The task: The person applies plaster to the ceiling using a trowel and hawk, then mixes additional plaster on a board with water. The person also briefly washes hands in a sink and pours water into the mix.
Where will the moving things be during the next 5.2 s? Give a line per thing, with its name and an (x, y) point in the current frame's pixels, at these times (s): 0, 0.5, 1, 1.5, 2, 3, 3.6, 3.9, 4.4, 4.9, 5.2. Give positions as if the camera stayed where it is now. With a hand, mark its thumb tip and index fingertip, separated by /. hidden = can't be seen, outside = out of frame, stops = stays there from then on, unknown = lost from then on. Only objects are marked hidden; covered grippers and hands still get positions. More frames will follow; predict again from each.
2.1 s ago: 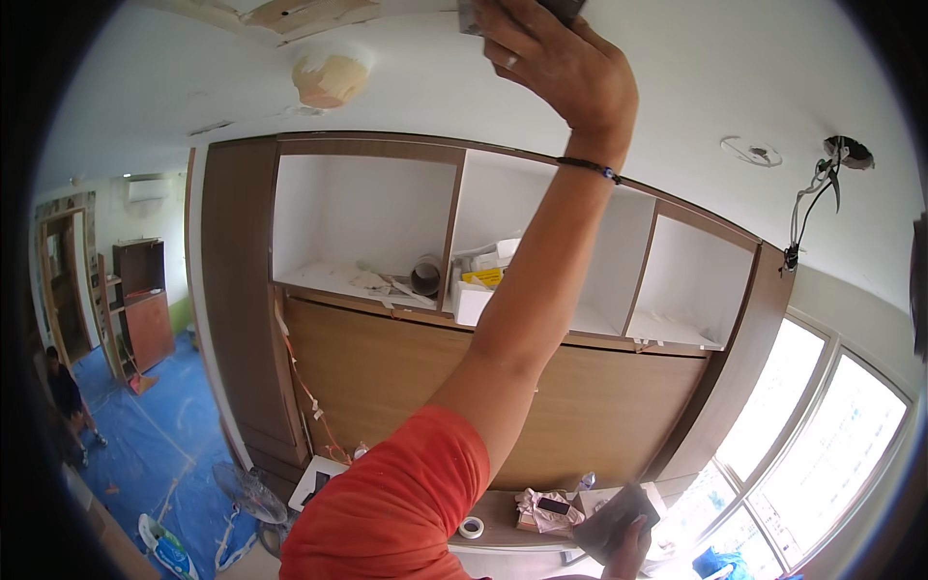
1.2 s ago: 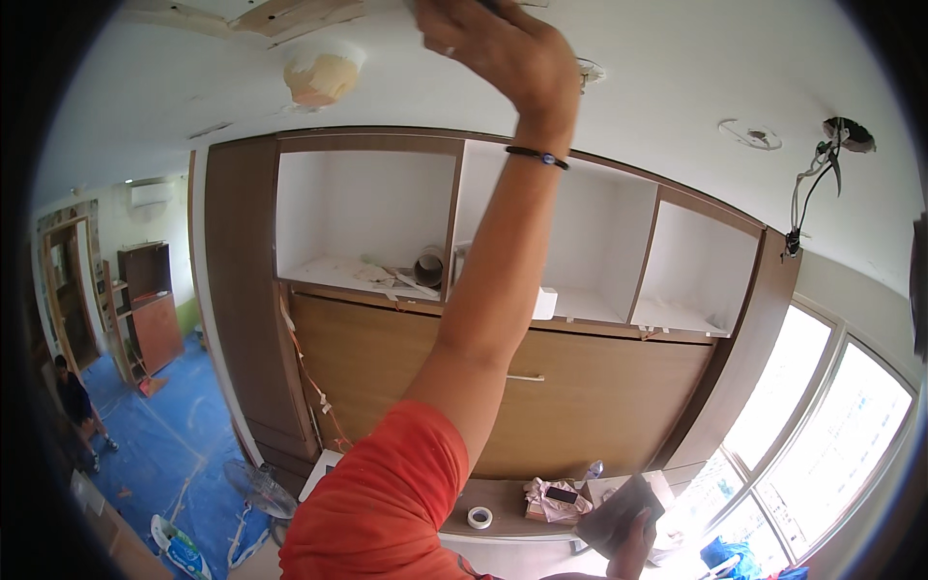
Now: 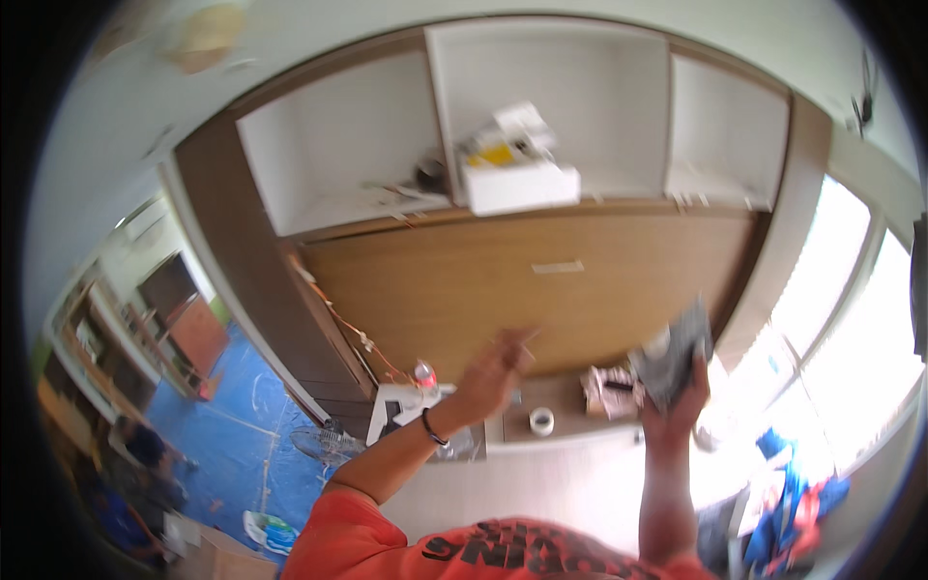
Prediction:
gray metal plaster scraper: (522, 348) (560, 353) outside outside hidden hidden (819, 238) (673, 446) (559, 397) (332, 145) outside
dark metal plaster scraper: (671, 355) (641, 345) (687, 382) (701, 402) (721, 416) (718, 422) (734, 421) (699, 392) (682, 392) (651, 397) (669, 396)
left hand: (517, 365)/(531, 338) (542, 346)/(549, 331) outside outside unknown
right hand: (702, 347)/(676, 327) (644, 346)/(638, 333) (723, 376)/(714, 365) (740, 397)/(733, 378) (757, 416)/(749, 400) (750, 424)/(744, 403) (767, 421)/(751, 397) (713, 404)/(684, 381) (713, 399)/(707, 382) (679, 391)/(663, 383) (698, 391)/(683, 381)

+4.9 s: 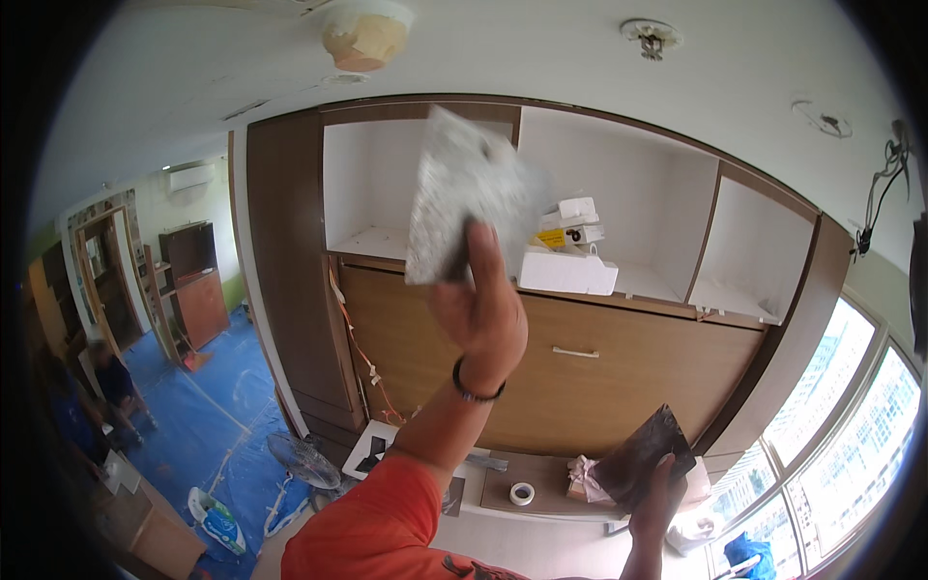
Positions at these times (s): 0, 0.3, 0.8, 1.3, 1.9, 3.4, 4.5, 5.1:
gray metal plaster scraper: (471, 196) outside outside outside outside (589, 460) outside (418, 520)
dark metal plaster scraper: (644, 461) (658, 463) (674, 473) (694, 493) (694, 488) (632, 472) (582, 541) (518, 551)
left hand: (484, 235)/(486, 217) outside outside outside outside (554, 465)/(595, 468) outside (418, 522)/(410, 523)
right hand: (670, 456)/(655, 451) (684, 460)/(672, 452) (701, 470)/(689, 462) (715, 492)/(711, 480) (719, 485)/(714, 477) (657, 463)/(641, 454) (596, 530)/(584, 530) (522, 547)/(525, 547)

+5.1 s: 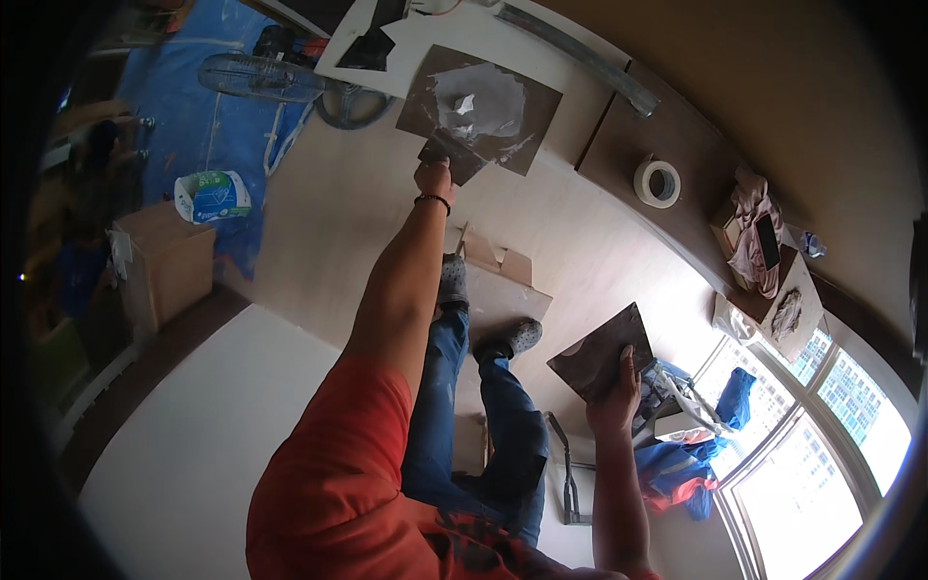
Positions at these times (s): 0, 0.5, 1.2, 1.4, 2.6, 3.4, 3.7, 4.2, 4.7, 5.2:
gray metal plaster scraper: (452, 155) (452, 131) (458, 128) (456, 118) (456, 123) (520, 195) (555, 243) (793, 514) hidden outside
dark metal plaster scraper: (602, 355) (572, 301) (540, 154) (585, 97) (542, 151) (596, 198) (615, 299) (665, 550) outside outside
plaster-smeared mixing sheet: (480, 107) (471, 130) (472, 107) (504, 93) (518, 92) stops
left hand: (450, 161)/(438, 159) (449, 118)/(446, 116) (451, 129)/(444, 122) (451, 125)/(444, 110) (448, 127)/(447, 112) (482, 204)/(505, 181) (534, 231)/(547, 207) (711, 546)/(778, 556) unknown
right hand: (612, 361)/(615, 345) (560, 320)/(586, 293) (542, 143)/(544, 141) (588, 79)/(585, 81) (559, 140)/(550, 135) (627, 191)/(608, 173) (618, 303)/(610, 290) (724, 521)/(687, 515) unknown

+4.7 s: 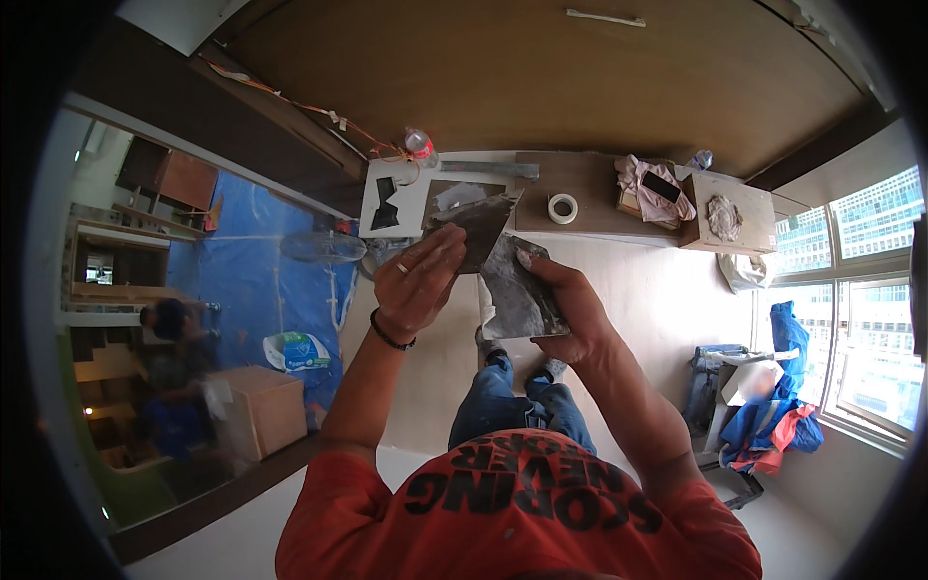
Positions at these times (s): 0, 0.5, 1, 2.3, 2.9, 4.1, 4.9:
gray metal plaster scraper: (473, 235) (435, 235) (445, 261) (487, 233) (461, 220) (411, 320) (498, 370)
dark metal plaster scraper: (521, 290) (553, 285) (542, 285) (504, 233) (490, 226) (573, 324) (618, 298)
left hand: (452, 254)/(459, 244) (411, 243)/(412, 232) (440, 262)/(437, 256) (477, 237)/(487, 227) (459, 243)/(459, 222) (402, 372)/(391, 332) (472, 402)/(472, 365)
right hand: (530, 255)/(499, 255) (571, 266)/(550, 264) (552, 270)/(533, 269) (510, 226)/(500, 221) (497, 216)/(479, 216) (598, 307)/(568, 319) (627, 313)/(650, 274)

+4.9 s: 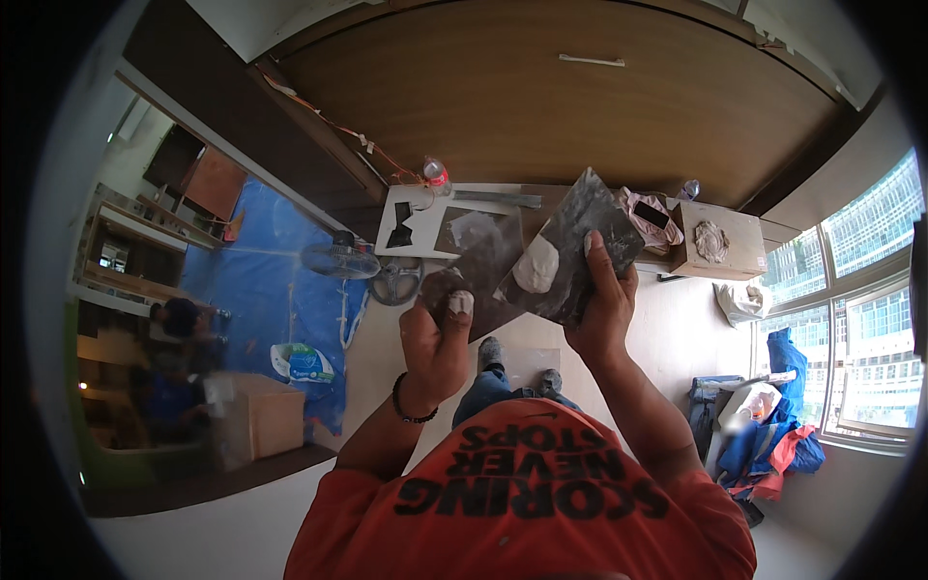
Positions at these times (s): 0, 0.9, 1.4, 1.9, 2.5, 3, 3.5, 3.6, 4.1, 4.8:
gray metal plaster scraper: (478, 283) (310, 135) hidden hidden hidden hidden hidden hidden hidden (677, 327)
dark metal plaster scraper: (574, 249) (601, 269) (701, 279) (702, 270) (727, 324) (737, 343) (736, 349) (735, 346) (742, 351) (721, 281)
left hand: (458, 306)/(460, 279) (304, 202)/(264, 158) unknown
right hand: (581, 258)/(600, 233) (639, 253)/(617, 258) (719, 271)/(708, 246) (754, 269)/(731, 243) (711, 315)/(738, 300) (722, 333)/(746, 323) (743, 346)/(758, 322) (750, 347)/(759, 319) (787, 367)/(776, 325) (745, 281)/(715, 248)

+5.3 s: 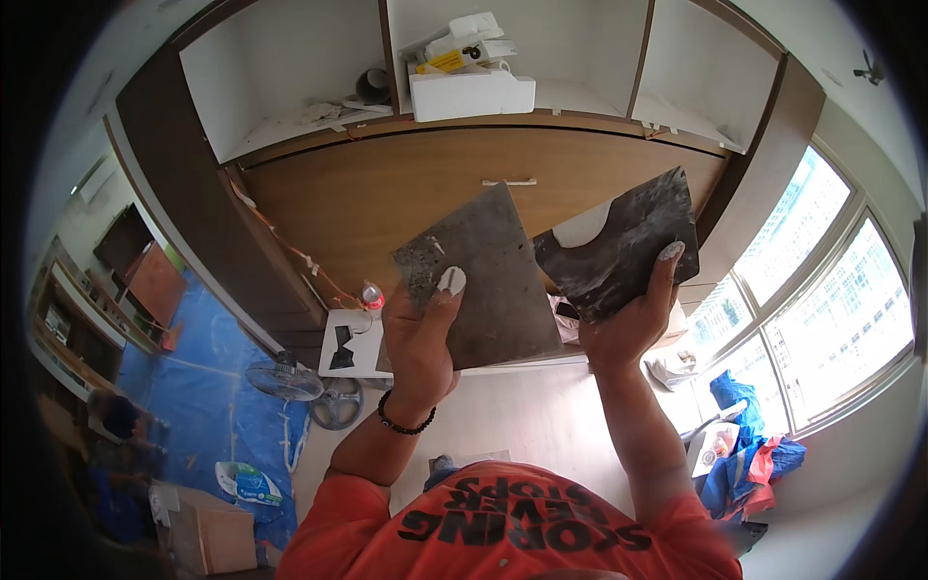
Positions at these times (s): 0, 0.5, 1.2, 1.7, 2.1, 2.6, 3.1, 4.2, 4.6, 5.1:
gray metal plaster scraper: (476, 280) (208, 93) hidden hidden hidden hidden hidden hidden (712, 203) (536, 386)
dark metal plaster scraper: (619, 246) (611, 291) (644, 297) (650, 309) (669, 327) (661, 324) (670, 331) (657, 331) (638, 343) (556, 334)
left hand: (443, 286)/(451, 260) (220, 138)/(193, 131) unknown
right hand: (633, 264)/(660, 241) (642, 280)/(624, 265) (684, 298)/(675, 279) (686, 305)/(676, 286) (706, 324)/(694, 306) (701, 316)/(685, 304) (705, 329)/(695, 315) (696, 325)/(678, 311) (677, 335)/(653, 317) (563, 340)/(536, 333)

